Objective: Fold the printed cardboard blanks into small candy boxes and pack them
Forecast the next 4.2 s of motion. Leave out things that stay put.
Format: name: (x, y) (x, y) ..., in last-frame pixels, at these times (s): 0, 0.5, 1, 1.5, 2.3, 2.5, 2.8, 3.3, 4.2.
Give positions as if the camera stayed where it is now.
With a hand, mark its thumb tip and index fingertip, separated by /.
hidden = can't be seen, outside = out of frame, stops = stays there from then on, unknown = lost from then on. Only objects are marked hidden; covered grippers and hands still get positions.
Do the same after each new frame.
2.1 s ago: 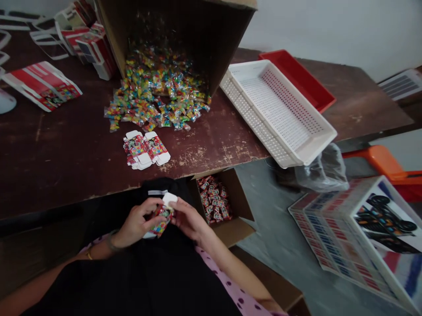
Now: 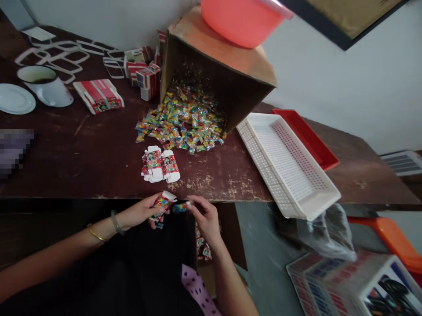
printed cardboard box blank: (169, 165) (169, 165) (169, 165) (169, 165) (169, 165) (169, 163) (175, 164) (184, 170) (157, 214)
left hand: (168, 209)/(173, 201) (161, 196)/(165, 208) (163, 203)/(169, 204) (163, 204)/(170, 200) (159, 193)/(165, 192) (155, 189)/(160, 189) (155, 185)/(160, 184) (165, 196)/(171, 193) (168, 217)/(161, 218)
right hand: (189, 202)/(186, 197) (169, 198)/(168, 197) (162, 203)/(161, 193) (167, 194)/(162, 191) (180, 187)/(180, 173) (165, 168)/(174, 153) (175, 172)/(180, 159) (183, 177)/(192, 170) (165, 213)/(164, 210)

